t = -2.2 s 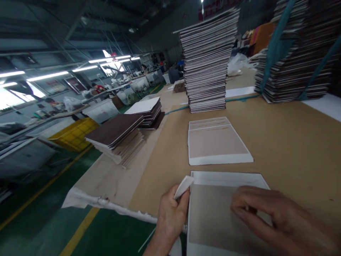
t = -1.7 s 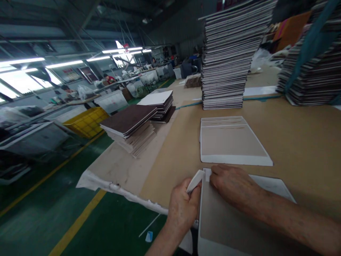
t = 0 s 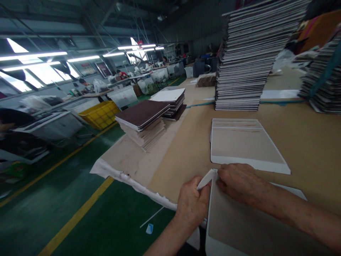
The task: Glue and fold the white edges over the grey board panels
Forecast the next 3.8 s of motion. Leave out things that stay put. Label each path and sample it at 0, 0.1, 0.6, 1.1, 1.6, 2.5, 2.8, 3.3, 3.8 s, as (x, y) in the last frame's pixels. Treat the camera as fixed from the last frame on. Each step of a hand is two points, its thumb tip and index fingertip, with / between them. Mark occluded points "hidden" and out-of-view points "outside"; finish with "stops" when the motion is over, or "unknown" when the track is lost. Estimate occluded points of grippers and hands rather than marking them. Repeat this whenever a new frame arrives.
grey board panel with white edges: (257, 226) (257, 226) (257, 227) (257, 226) (263, 219) stops
white plastic folding tool: (205, 180) (205, 180) (205, 180) (205, 180) (216, 207) (215, 204) (216, 201) (217, 196) (216, 194)
white paper strip: (288, 191) (288, 191) (288, 191) (288, 191) (247, 184) (254, 183) (256, 186) (263, 188) (288, 188)
left hand: (208, 185)/(211, 188) (208, 185)/(211, 189) (208, 184)/(210, 190) (209, 186)/(211, 190) (223, 216)/(218, 207) (224, 214)/(219, 207) (222, 210)/(218, 204) (221, 209)/(216, 203) (220, 207)/(215, 202)
right hand: (223, 176)/(224, 181) (221, 178)/(223, 182) (221, 178)/(223, 182) (224, 174)/(222, 178) (223, 172)/(213, 174) (226, 172)/(221, 176) (229, 172)/(223, 177) (226, 174)/(223, 176) (262, 175)/(263, 172)

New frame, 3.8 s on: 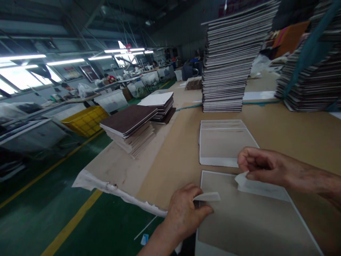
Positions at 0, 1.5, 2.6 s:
grey board panel with white edges: (248, 217) (260, 221) (274, 227)
white plastic folding tool: (205, 197) (240, 150) (334, 109)
white paper strip: (261, 188) (310, 192) (322, 167)
left hand: (209, 210)/(204, 205) (279, 167)/(249, 166) unknown
right hand: (243, 175)/(245, 172) (298, 184)/(289, 184) (321, 195)/(303, 186)

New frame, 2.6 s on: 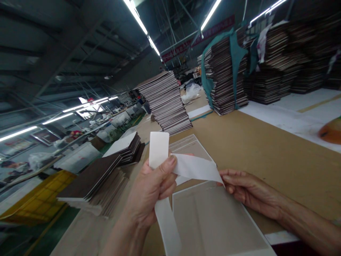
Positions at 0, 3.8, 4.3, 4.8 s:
grey board panel with white edges: (209, 220) (206, 209) (205, 207) (203, 204)
white plastic folding tool: (159, 152) hidden hidden (167, 194)
white paper strip: (196, 168) (199, 194) (198, 192) (198, 190)
right hand: (224, 179)/(219, 177) (219, 179)/(223, 177) (220, 179)/(221, 175) (220, 180)/(223, 184)

